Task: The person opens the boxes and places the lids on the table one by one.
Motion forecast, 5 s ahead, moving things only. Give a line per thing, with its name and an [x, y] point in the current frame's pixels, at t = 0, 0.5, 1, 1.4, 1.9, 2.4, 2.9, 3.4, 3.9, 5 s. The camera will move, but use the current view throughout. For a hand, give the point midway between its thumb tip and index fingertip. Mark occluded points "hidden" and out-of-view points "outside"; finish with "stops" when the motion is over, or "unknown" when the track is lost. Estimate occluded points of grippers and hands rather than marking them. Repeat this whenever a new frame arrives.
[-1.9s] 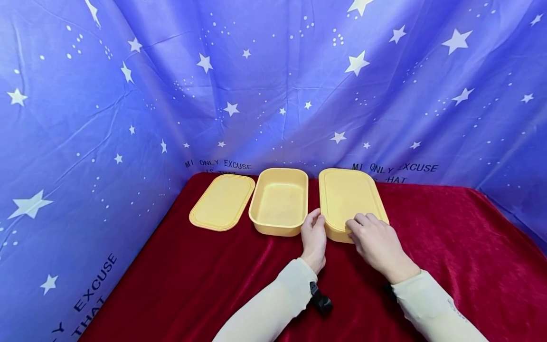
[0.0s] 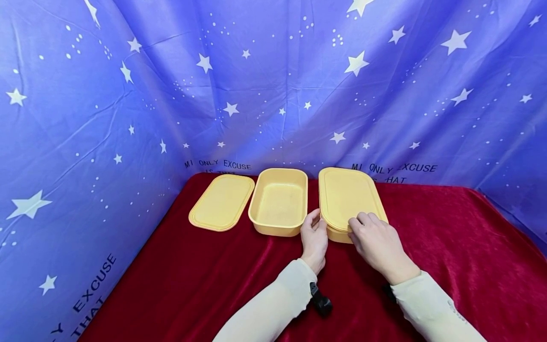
large yellow plastic lid: [351, 198] [351, 198] [351, 198] [351, 197] [352, 197] [352, 195] [353, 194] [354, 192] [354, 191] [357, 188]
right hand: [361, 232] [361, 232] [361, 231] [361, 231] [362, 230] [364, 230] [366, 229] [369, 227] [372, 227] [375, 224]

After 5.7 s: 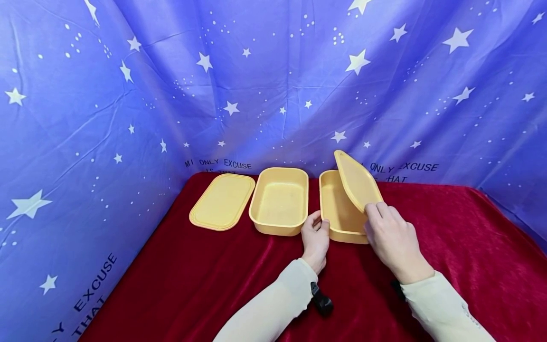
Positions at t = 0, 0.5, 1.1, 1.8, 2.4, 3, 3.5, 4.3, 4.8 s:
large yellow plastic lid: [359, 185] [361, 183] [364, 179] [366, 177] [372, 176] [376, 176] [380, 177] [385, 179] [389, 180]
right hand: [380, 219] [384, 215] [388, 211] [391, 208] [397, 207] [402, 206] [406, 207] [413, 206] [417, 206]

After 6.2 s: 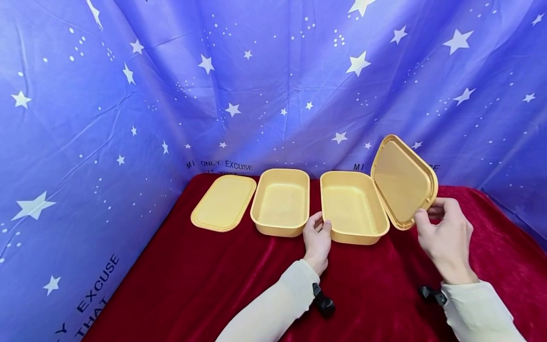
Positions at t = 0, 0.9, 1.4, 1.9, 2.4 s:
large yellow plastic lid: [403, 181] [410, 183] [413, 184] [417, 185] [420, 186]
right hand: [436, 208] [443, 209] [449, 211] [454, 213] [455, 217]

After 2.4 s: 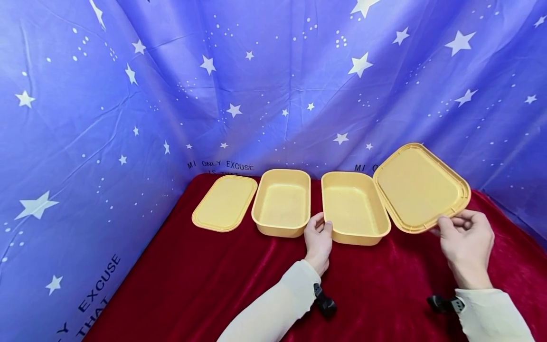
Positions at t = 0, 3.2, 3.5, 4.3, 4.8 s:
large yellow plastic lid: [421, 187] [424, 209] [423, 210] [423, 215] [422, 216]
right hand: [457, 218] [455, 237] stops

